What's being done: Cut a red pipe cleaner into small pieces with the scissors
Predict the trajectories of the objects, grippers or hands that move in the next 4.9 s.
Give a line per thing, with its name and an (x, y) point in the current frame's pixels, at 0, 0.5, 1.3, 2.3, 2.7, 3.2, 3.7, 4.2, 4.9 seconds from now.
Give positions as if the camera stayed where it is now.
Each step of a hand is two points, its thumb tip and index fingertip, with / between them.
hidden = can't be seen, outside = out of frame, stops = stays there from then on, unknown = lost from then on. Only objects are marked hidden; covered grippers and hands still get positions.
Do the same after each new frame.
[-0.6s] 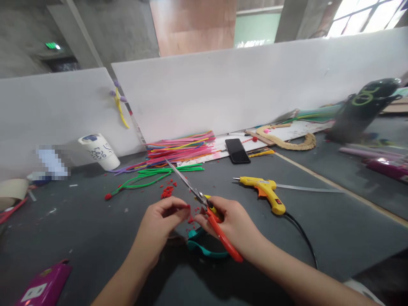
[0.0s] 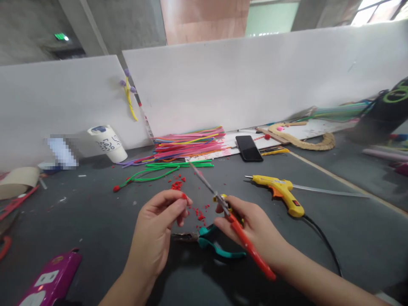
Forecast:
scissors with red and yellow handles: (224, 207) (224, 201) (216, 212) (214, 211) (214, 210) (214, 210) (213, 210) (224, 198) (219, 203)
small red pipe cleaner piece: (184, 198) (214, 223) (180, 195) (179, 195) (178, 194) (178, 193) (177, 192) (204, 209) (213, 221)
left hand: (186, 201)/(184, 200) (210, 225)/(215, 233) (182, 200)/(179, 199) (182, 199)/(178, 199) (182, 200)/(178, 200) (181, 198)/(178, 199) (182, 198)/(177, 195) (206, 211)/(204, 212) (214, 227)/(216, 226)

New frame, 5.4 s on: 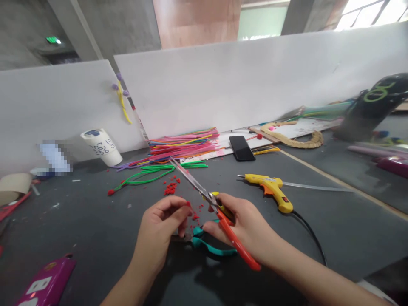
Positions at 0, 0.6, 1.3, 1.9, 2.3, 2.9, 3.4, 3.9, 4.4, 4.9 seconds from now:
scissors with red and yellow handles: (213, 203) (210, 213) (210, 212) (210, 212) (209, 213) (208, 214) (210, 212) (210, 212) (208, 214) (214, 207)
small red pipe cleaner piece: (189, 205) (173, 197) (173, 196) (172, 196) (171, 196) (171, 197) (171, 196) (172, 195) (171, 196) (182, 202)
left hand: (190, 207)/(188, 209) (174, 200)/(174, 199) (175, 200)/(176, 198) (175, 201)/(175, 202) (175, 201)/(174, 201) (175, 201)/(173, 199) (173, 201)/(174, 199) (174, 199)/(174, 198) (173, 201)/(174, 199) (185, 206)/(185, 207)
right hand: (204, 225)/(218, 221) (207, 232)/(222, 225) (209, 228)/(222, 222) (208, 229)/(223, 225) stops

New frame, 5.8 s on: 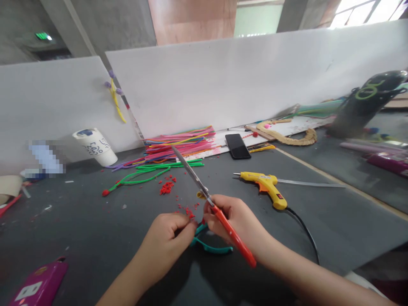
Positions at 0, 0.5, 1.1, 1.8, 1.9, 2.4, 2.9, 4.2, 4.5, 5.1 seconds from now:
scissors with red and yellow handles: (208, 197) (208, 197) (209, 197) (206, 201) (204, 202) (205, 204) (208, 199) (211, 207) (213, 202) (203, 212)
small red pipe cleaner piece: (193, 220) (200, 220) (203, 221) (201, 224) (203, 227) (202, 222) (196, 216) (203, 223) (197, 216) (162, 197)
left hand: (193, 225)/(188, 245) (197, 224)/(200, 227) (195, 229)/(199, 219) (196, 229)/(198, 236) (199, 230)/(202, 231) (197, 227)/(200, 225) (193, 218)/(195, 222) (200, 226)/(203, 228) (196, 219)/(196, 222) (162, 202)/(160, 199)
right hand: (212, 225)/(211, 223) (207, 223)/(210, 222) (212, 223)/(210, 222) (211, 226)/(209, 223) (210, 227)/(208, 224) (207, 224)/(209, 224) (201, 218)/(209, 220) (211, 227)/(212, 228) (213, 226)/(214, 224) (204, 229)/(214, 223)

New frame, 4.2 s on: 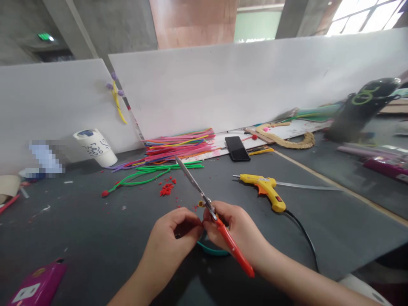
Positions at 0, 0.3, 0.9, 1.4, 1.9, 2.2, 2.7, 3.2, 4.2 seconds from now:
scissors with red and yellow handles: (211, 208) (213, 203) (203, 214) (201, 212) (201, 213) (201, 213) (202, 213) (203, 213) (202, 203)
small red pipe cleaner piece: (203, 224) (197, 218) (163, 199) (161, 196) (161, 197) (161, 197) (160, 196) (160, 195) (201, 222)
left hand: (200, 228)/(203, 230) (196, 221)/(196, 224) (163, 203)/(161, 200) (162, 201)/(162, 200) (162, 200)/(163, 199) (161, 201)/(162, 198) (161, 202)/(162, 199) (162, 201)/(161, 197) (196, 229)/(203, 231)
right hand: (211, 229)/(212, 229) (213, 227)/(214, 226) (204, 230)/(214, 225) (203, 227)/(215, 223) (203, 226)/(214, 223) (202, 228)/(214, 224) (201, 233)/(216, 227) (204, 230)/(218, 228) (207, 226)/(212, 227)

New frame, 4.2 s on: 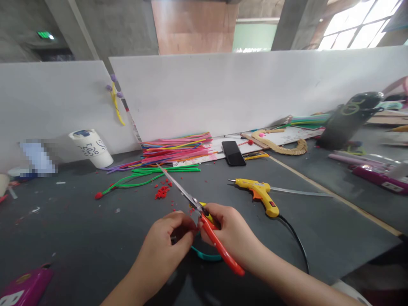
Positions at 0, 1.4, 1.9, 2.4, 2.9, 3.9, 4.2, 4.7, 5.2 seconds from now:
scissors with red and yellow handles: (198, 207) (200, 218) (201, 218) (200, 214) (199, 208) (208, 193) (202, 196) (207, 197) (201, 201)
small red pipe cleaner piece: (196, 227) (159, 202) (160, 201) (165, 203) (196, 229) (153, 198) (157, 196) stops
small red pipe cleaner piece: hidden hidden hidden hidden hidden (164, 223) (164, 223) (165, 222) (179, 220)
left hand: (190, 234)/(197, 236) (165, 206)/(165, 205) (165, 207)/(167, 206) (168, 206)/(167, 206) (193, 232)/(194, 237) (155, 199)/(157, 204) (152, 195)/(156, 198) (159, 224)/(163, 229) (178, 221)/(176, 224)
right hand: (202, 231)/(206, 231) (198, 238)/(212, 229) (198, 235)/(214, 231) (199, 230)/(215, 233) (203, 231)/(203, 231) (202, 213)/(207, 219) (201, 219)/(205, 223) (207, 218)/(212, 223) (198, 224)/(201, 227)

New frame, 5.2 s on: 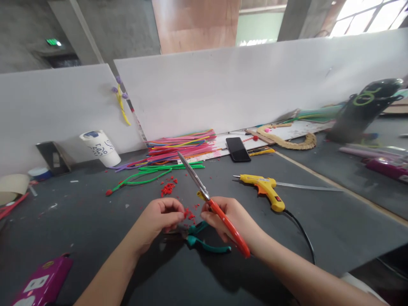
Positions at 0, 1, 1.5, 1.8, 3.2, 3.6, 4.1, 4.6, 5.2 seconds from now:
scissors with red and yellow handles: (206, 196) (201, 204) (201, 206) (207, 197) (204, 204) (203, 208) (206, 214) stops
small red pipe cleaner piece: (185, 214) (197, 222) (200, 222) (197, 219) (200, 221) (177, 203) (172, 199) stops
left hand: (184, 214)/(182, 217) (195, 221)/(193, 224) (201, 222)/(202, 227) (198, 218)/(197, 226) (202, 225)/(201, 224) (178, 206)/(177, 203) (170, 206)/(169, 201) (169, 202)/(169, 199) (169, 202)/(169, 200)
right hand: (203, 217)/(206, 220) (205, 226)/(207, 226) (207, 226)/(207, 226) (207, 221)/(204, 219) (207, 223)/(208, 224) (198, 234)/(212, 223) (204, 231)/(217, 224) stops

